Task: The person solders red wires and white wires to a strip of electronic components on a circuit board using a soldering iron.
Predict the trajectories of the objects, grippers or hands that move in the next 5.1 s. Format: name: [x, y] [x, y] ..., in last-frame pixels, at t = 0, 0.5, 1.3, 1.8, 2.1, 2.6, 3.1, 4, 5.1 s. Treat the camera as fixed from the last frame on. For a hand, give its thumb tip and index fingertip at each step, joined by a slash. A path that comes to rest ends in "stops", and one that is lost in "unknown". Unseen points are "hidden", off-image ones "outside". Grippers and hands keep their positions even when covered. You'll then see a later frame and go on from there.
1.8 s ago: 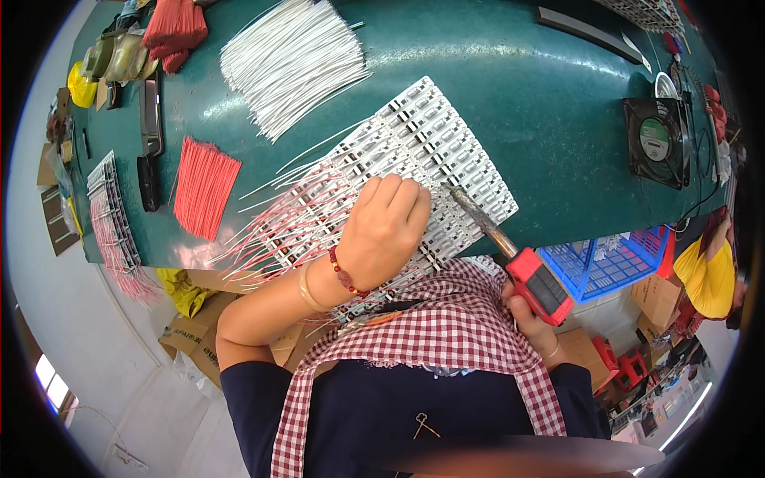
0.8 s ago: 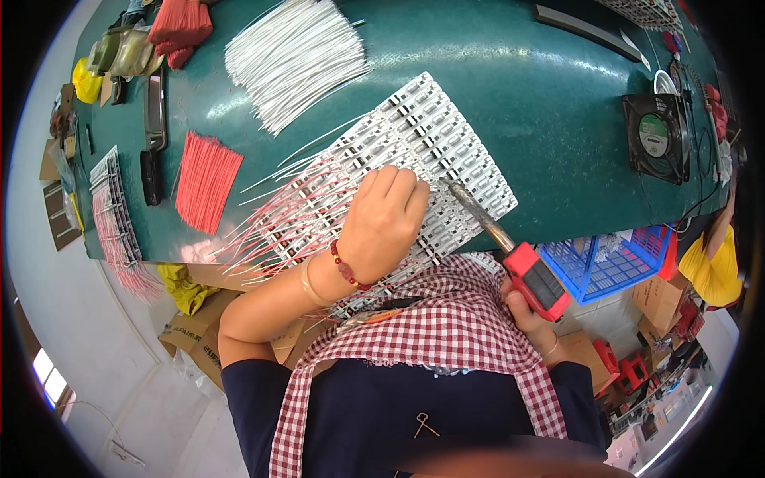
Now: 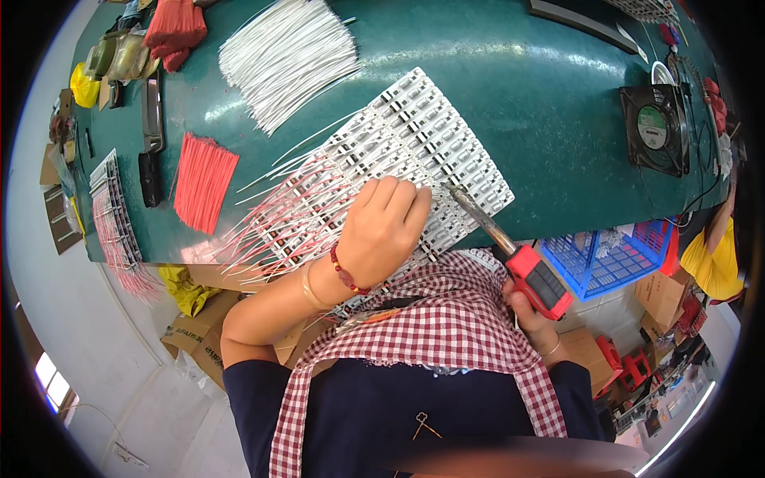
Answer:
small bunch of white wires: [430, 188] [430, 190] [431, 189] [432, 191] [430, 189] [431, 188] [440, 199] [438, 197] [444, 206]
left hand: [411, 212]/[426, 190] [412, 212]/[426, 193] [409, 208]/[425, 192] [410, 212]/[425, 196] [408, 210]/[423, 194] [409, 208]/[424, 194] [415, 220]/[434, 203] [415, 216]/[432, 203] [420, 223]/[438, 210]

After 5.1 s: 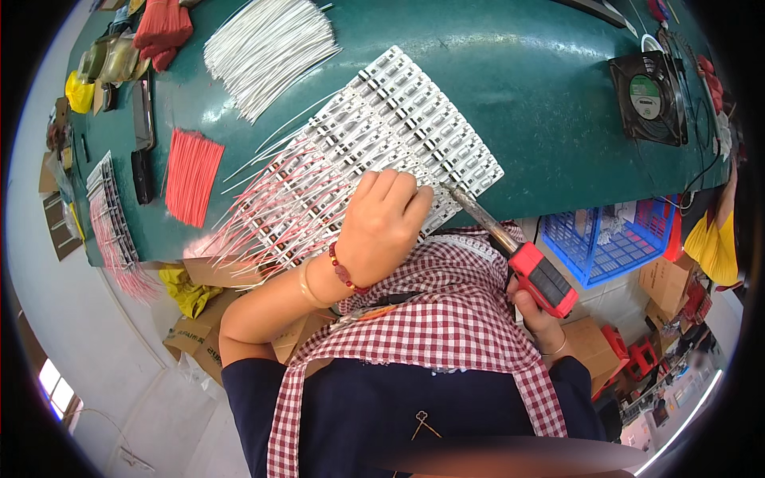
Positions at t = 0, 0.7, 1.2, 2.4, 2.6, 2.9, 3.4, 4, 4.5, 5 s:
red and black soldering gun: [526, 259] [529, 260] [526, 264] [529, 272] [527, 274] [529, 275] [536, 267] [525, 270] [533, 272] [523, 270]
small bunch of white wires: [433, 188] [429, 183] [436, 193] [441, 203] [441, 201] [440, 200] [433, 195] [437, 195] [437, 194] [408, 193]
left hand: [409, 206]/[426, 192] [409, 202]/[423, 191] [417, 211]/[433, 199] [422, 217]/[437, 207] [423, 220]/[433, 209] [424, 213]/[435, 208] [415, 212]/[424, 208] [423, 207]/[426, 206] [423, 208]/[425, 208] unknown

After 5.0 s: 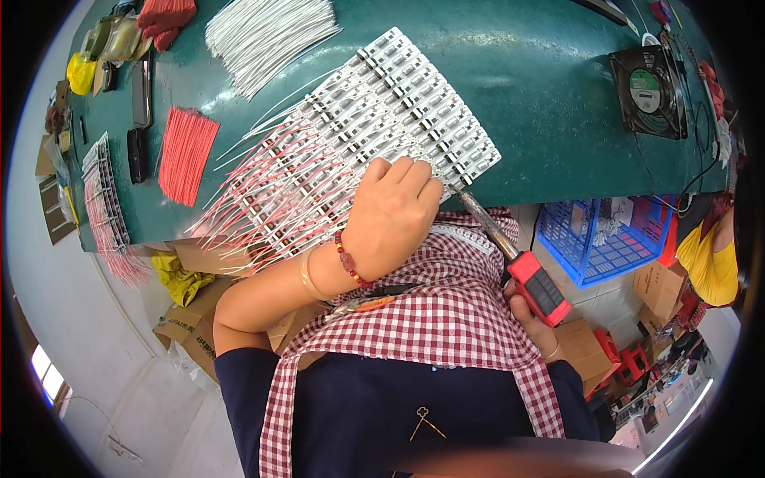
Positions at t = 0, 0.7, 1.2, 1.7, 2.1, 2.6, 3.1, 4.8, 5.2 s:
red and black soldering gun: [525, 268] [552, 253] [580, 220] [580, 191] [582, 180] [594, 162] [590, 152] [611, 152] [584, 141]
small bunch of red wires: hidden hidden hidden hidden hidden [195, 137] [196, 140] [212, 110] [331, 99]
small bunch of white wires: [413, 183] [370, 180] [249, 47] hidden hidden hidden hidden hidden hidden
right hand: [507, 296]/[509, 289] [522, 288]/[520, 270] [558, 258]/[555, 222] [562, 232]/[552, 191] [564, 220]/[555, 182] [586, 196]/[565, 170] [585, 188]/[561, 163] [607, 197]/[579, 166] [579, 190]/[554, 161]

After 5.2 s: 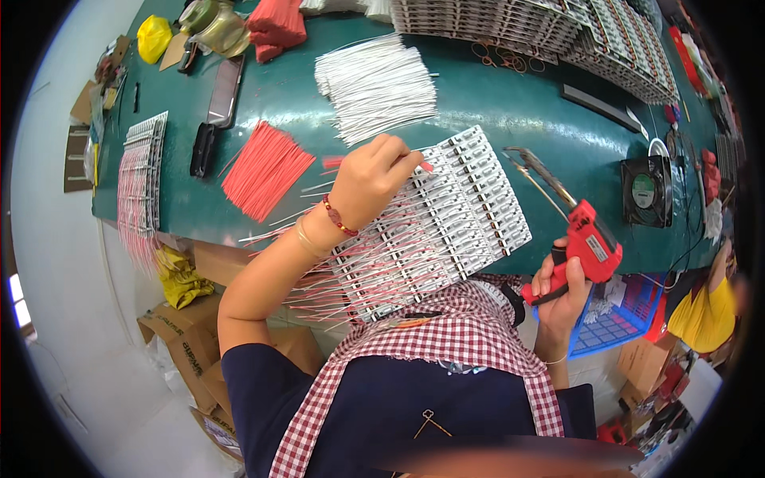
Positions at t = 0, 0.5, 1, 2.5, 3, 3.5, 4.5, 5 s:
red and black soldering gun: [583, 223] [524, 206] [522, 212] [525, 222] [527, 233] [524, 234] [533, 240] [529, 253]
small bunch of red wires: [416, 165] [429, 163] [434, 162] [436, 164] [440, 174] [441, 174] [444, 175] [448, 185]
left hand: [402, 164]/[418, 155] [415, 170]/[430, 151] [415, 167]/[432, 149] [418, 169]/[434, 157] [429, 180]/[435, 166] [429, 178]/[429, 170] [431, 180]/[434, 171] [433, 193]/[442, 176]
right hand: [576, 257]/[560, 238] [517, 240]/[511, 230] [513, 249]/[510, 241] [509, 261]/[511, 252] [517, 266]/[512, 274] [515, 267]/[511, 275] [515, 280]/[510, 278] [512, 287]/[508, 288]

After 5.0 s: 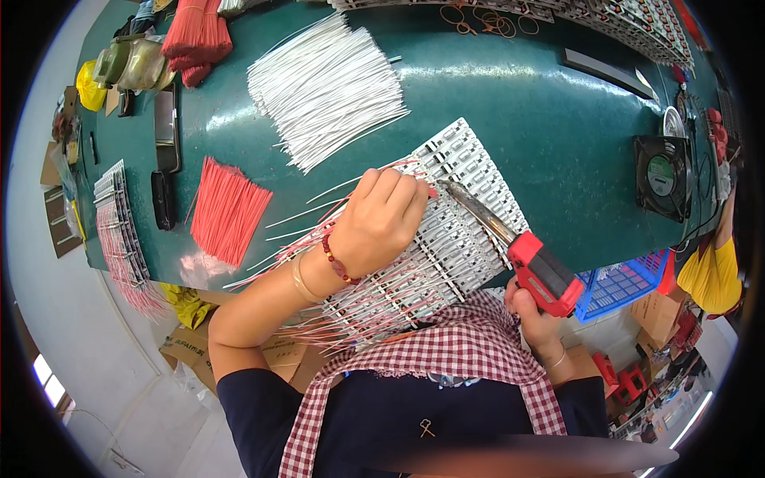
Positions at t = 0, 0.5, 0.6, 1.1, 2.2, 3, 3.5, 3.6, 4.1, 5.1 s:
red and black soldering gun: [527, 251] [522, 253] [522, 253] [520, 253] [531, 264] [533, 262] [529, 261] [530, 261] [528, 260] [534, 272]
small bunch of red wires: [428, 192] [427, 190] [430, 193] [430, 192] [437, 202] [438, 202] [438, 207] [436, 206] [438, 207] [444, 214]
left hand: [412, 203]/[420, 183] [410, 204]/[421, 181] [411, 206]/[422, 183] [412, 206]/[423, 183] [417, 218]/[430, 196] [419, 218]/[430, 197] [418, 222]/[430, 201] [420, 220]/[426, 203] [417, 214]/[429, 200] [428, 224]/[432, 209]

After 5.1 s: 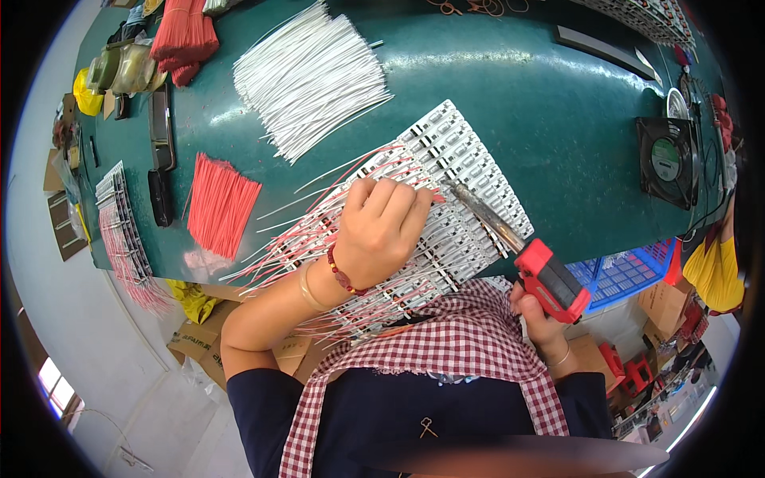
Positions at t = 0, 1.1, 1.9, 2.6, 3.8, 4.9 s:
left hand: [417, 208]/[421, 191] [419, 205]/[420, 192] [418, 214]/[429, 197] [420, 211]/[425, 200] [419, 219]/[434, 200] [421, 220]/[436, 206]

